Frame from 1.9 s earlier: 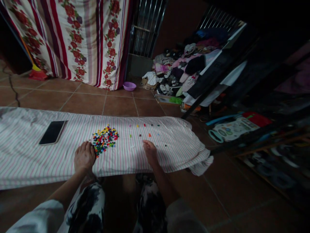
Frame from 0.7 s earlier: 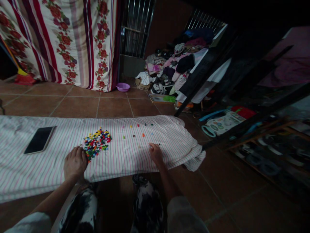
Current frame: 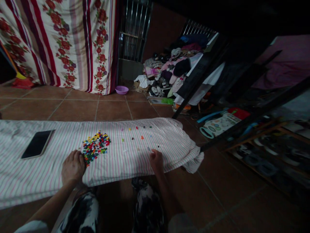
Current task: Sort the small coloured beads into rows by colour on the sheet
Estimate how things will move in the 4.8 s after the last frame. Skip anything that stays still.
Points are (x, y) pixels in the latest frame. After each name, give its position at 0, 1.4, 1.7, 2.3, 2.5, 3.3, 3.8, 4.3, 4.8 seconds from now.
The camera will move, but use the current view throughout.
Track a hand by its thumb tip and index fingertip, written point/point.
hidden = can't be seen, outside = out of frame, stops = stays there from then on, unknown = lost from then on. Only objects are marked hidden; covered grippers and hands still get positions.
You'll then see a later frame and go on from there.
light blue bead: hidden hidden hidden hidden hidden hidden (93, 157) (129, 144) (152, 136)
left hand: (82, 156)/(83, 151) (89, 160)/(83, 149) (84, 157)/(84, 147) (83, 157)/(83, 150) (83, 157)/(84, 151) (82, 159)/(84, 153) stops
right hand: (153, 154)/(152, 150) (114, 172)/(110, 170) (109, 171)/(104, 171) (99, 157)/(95, 155) (96, 159)/(94, 154) (95, 160)/(92, 158) (95, 159)/(93, 157) unknown

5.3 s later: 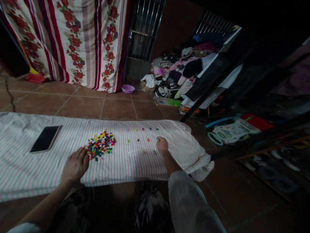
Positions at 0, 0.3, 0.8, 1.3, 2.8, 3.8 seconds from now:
right hand: (160, 142)/(156, 138) (160, 141)/(157, 137) (160, 141)/(156, 139) (157, 139)/(153, 136) (107, 157)/(105, 152) (109, 156)/(108, 151)

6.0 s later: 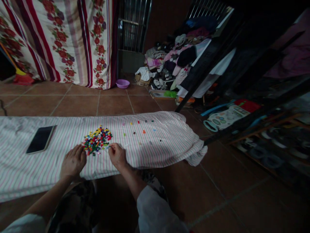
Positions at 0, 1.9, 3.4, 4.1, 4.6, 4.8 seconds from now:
green bead: (109, 147) (153, 122) stops
black bead: hidden hidden hidden (100, 132) (131, 136) (153, 137)
right hand: (111, 148)/(109, 146) (155, 123)/(154, 122) (103, 134)/(104, 135) (102, 134)/(100, 135) (133, 139)/(130, 136) (154, 139)/(152, 136)

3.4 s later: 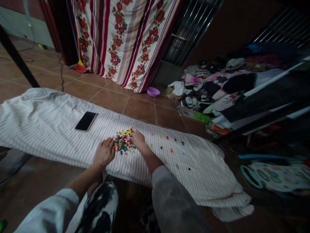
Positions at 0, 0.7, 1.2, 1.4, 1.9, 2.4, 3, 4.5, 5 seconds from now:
black bead: hidden (131, 134) (160, 151) (183, 162) (187, 167) stops
right hand: (132, 137)/(131, 137) (132, 137)/(130, 136) (161, 154)/(158, 150) (183, 164)/(181, 160) (188, 170)/(186, 167) stops

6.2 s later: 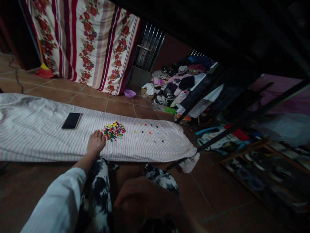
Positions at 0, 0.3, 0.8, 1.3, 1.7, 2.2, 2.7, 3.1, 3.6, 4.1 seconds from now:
pinkish-red bead: hidden hidden hidden hidden hidden hidden hidden (105, 131) (119, 137) (142, 135)
right hand: (122, 208)/(114, 212) (117, 173)/(112, 177) (115, 144)/(112, 145) (115, 133)/(111, 132) (113, 129)/(109, 129) (109, 129)/(108, 129) (105, 130)/(105, 129) (107, 131)/(106, 130) (119, 137)/(118, 136) (143, 137)/(142, 136)

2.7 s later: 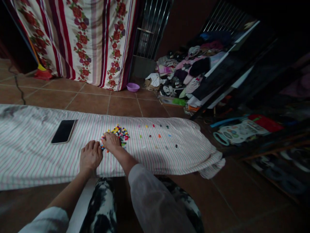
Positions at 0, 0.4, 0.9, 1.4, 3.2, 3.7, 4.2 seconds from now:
pinkish-red bead: hidden (103, 141) (121, 149) (150, 142) (175, 135) stops
right hand: (103, 139)/(104, 138) (105, 141)/(104, 140) (120, 149)/(119, 148) (150, 144)/(150, 143) (177, 137)/(174, 135) stops

